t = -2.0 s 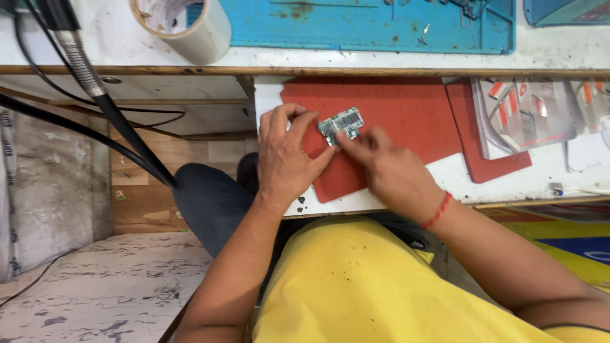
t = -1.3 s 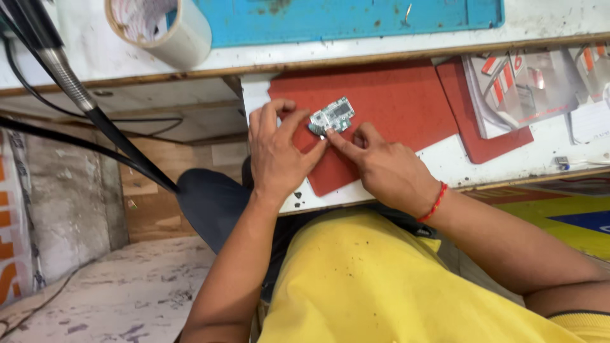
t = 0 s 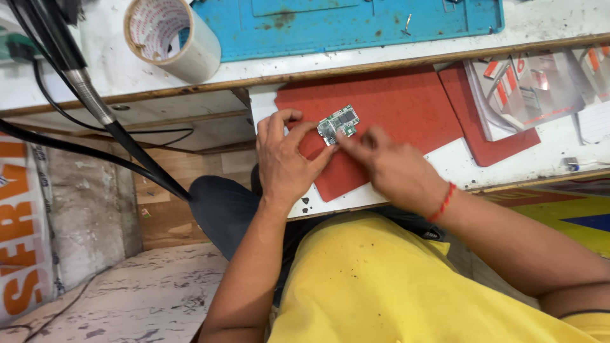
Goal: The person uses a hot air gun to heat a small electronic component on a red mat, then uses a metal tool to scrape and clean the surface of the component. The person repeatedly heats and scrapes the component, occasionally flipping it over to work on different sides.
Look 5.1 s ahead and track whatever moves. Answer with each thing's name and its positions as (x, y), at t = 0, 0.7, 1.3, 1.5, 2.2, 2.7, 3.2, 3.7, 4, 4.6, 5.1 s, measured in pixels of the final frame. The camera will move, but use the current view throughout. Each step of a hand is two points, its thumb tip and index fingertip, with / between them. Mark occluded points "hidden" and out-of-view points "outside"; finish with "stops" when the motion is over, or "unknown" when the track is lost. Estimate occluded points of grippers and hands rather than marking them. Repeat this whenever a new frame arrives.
small cleaning toothbrush: (335, 134) (335, 140) (349, 118) (338, 115) (330, 133) (339, 138) (330, 129) (332, 125) (353, 114) (339, 122) (341, 114)
left hand: (333, 149)/(313, 127) (332, 148)/(314, 125) (331, 147)/(312, 123) (332, 151)/(314, 129) (330, 151)/(310, 120) (334, 155)/(310, 115) (331, 155)/(307, 120) (329, 150)/(312, 125) stops
right hand: (377, 158)/(341, 129) (380, 164)/(344, 134) (386, 153)/(353, 122) (374, 151)/(345, 124) (375, 152)/(338, 125) (382, 168)/(346, 140) (372, 163)/(338, 136) (379, 143)/(343, 116) (386, 150)/(355, 118) (378, 138)/(346, 115) (377, 142)/(346, 114)

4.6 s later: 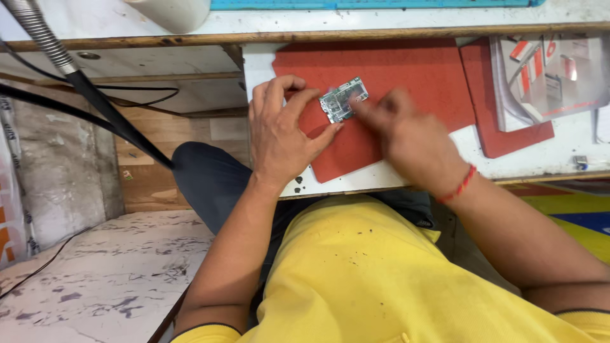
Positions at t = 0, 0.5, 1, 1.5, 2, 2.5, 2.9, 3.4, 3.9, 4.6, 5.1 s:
small cleaning toothbrush: (347, 98) (349, 89) (356, 87) (387, 85) (367, 86) (344, 105) (363, 86) (347, 105) (340, 103) (343, 99) (353, 93)
left hand: (334, 127)/(316, 95) (336, 128)/(317, 99) (336, 130)/(318, 103) (329, 129)/(315, 110) (341, 122)/(321, 94) (339, 120)/(323, 92) (341, 122)/(322, 95) (341, 124)/(323, 96) (339, 121)/(321, 91) stops
right hand: (388, 119)/(355, 90) (386, 123)/(355, 89) (392, 115)/(361, 90) (420, 114)/(394, 85) (394, 126)/(368, 91) (382, 133)/(354, 99) (396, 133)/(366, 98) (394, 132)/(356, 99) (390, 129)/(353, 98) (387, 124)/(355, 94) (398, 117)/(365, 84)

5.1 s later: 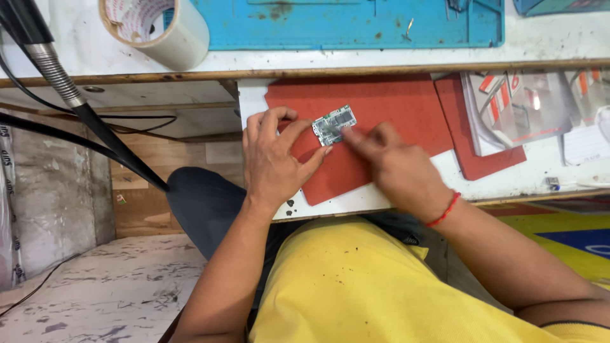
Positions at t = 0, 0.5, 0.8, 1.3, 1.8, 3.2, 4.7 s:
small cleaning toothbrush: (340, 128) (344, 121) (346, 124) (350, 127) (339, 124) (352, 129) (356, 116)
left hand: (324, 151)/(309, 124) outside/(537, 309) outside outside/(581, 286) (352, 165)/(330, 111) (334, 149)/(323, 125) (330, 157)/(312, 134)
right hand: (382, 151)/(352, 120) (374, 152)/(352, 123) (376, 156)/(355, 127) (378, 152)/(356, 127) (371, 164)/(349, 133) (382, 165)/(357, 129) (383, 156)/(355, 127)

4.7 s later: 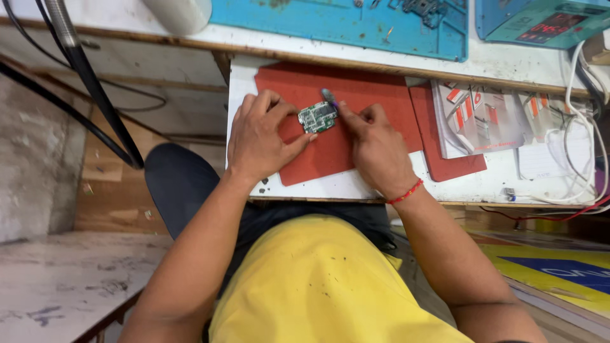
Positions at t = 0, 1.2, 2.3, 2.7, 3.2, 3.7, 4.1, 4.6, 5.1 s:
small cleaning toothbrush: (335, 103) (331, 93) (341, 101) (337, 110) (341, 95) (341, 109) (339, 105) (324, 123) (337, 122)
left hand: (309, 138)/(294, 115) (313, 129)/(298, 101) (314, 131)/(301, 104) (314, 128)/(301, 102) (316, 128)/(304, 97) (319, 126)/(308, 98) (321, 134)/(311, 106) stops
right hand: (357, 141)/(333, 113) (358, 134)/(332, 105) (360, 134)/(343, 104) (360, 140)/(340, 109) (369, 126)/(345, 97) (360, 140)/(344, 105) (361, 151)/(347, 114) (362, 150)/(336, 115) (366, 145)/(346, 113)

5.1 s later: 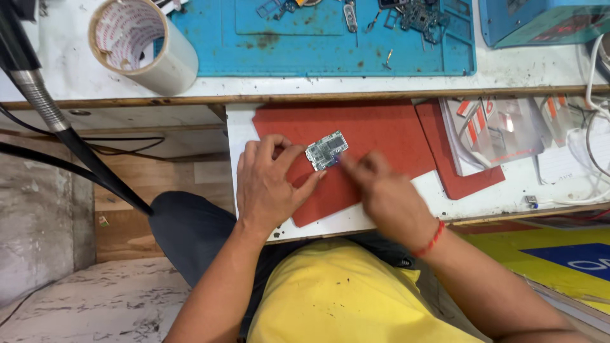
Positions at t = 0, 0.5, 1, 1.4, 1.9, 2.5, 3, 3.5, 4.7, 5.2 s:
small cleaning toothbrush: (335, 157) (338, 135) (330, 155) (333, 132) (333, 141) (319, 150) (316, 162) stops
left hand: (319, 175)/(304, 147) (320, 173)/(304, 149) (318, 174)/(303, 150) (321, 176)/(303, 148) (317, 174)/(299, 147) (314, 175)/(295, 147) (314, 171)/(299, 147) (311, 174)/(295, 148) (307, 178)/(288, 157) (307, 177)/(289, 152)
right hand: (368, 179)/(344, 147) (366, 183)/(337, 152) (371, 178)/(338, 149) (367, 173)/(337, 144) (369, 176)/(336, 148) (361, 174)/(330, 144) (361, 181)/(328, 153) (356, 181)/(327, 150) (356, 179)/(324, 154) (357, 176)/(324, 153)

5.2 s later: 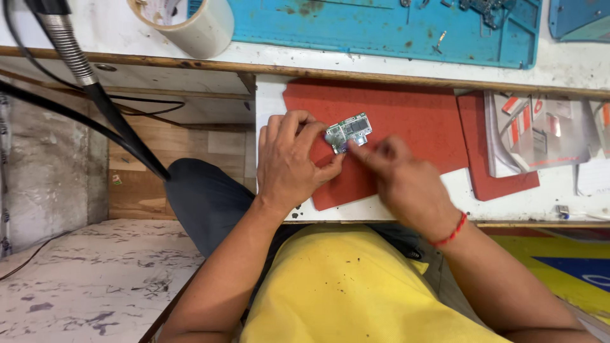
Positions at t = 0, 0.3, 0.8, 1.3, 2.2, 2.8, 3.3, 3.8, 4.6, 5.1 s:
small cleaning toothbrush: (344, 143) (355, 121) (370, 128) (353, 144) (369, 123) (367, 154) (356, 149) (357, 139) (371, 120) (364, 121)
small green circuit board: (349, 131) (347, 137) (350, 135) (352, 134) (353, 138) (363, 139) (361, 134) (362, 131) (357, 137) (350, 133)
left hand: (336, 157)/(322, 130) (339, 161)/(325, 129) (341, 160)/(330, 132) (340, 160)/(329, 132) (343, 160)/(330, 132) (353, 160)/(338, 133) (346, 160)/(333, 135) (348, 157)/(337, 126) (345, 161)/(333, 133) (341, 158)/(326, 131)
right hand: (388, 162)/(357, 135) (384, 160)/(357, 133) (400, 178)/(369, 141) (390, 179)/(360, 144) (394, 167)/(372, 127) (392, 181)/(368, 151) (394, 180)/(365, 140) (395, 164)/(367, 131) (402, 165)/(374, 126) (395, 163)/(367, 130)

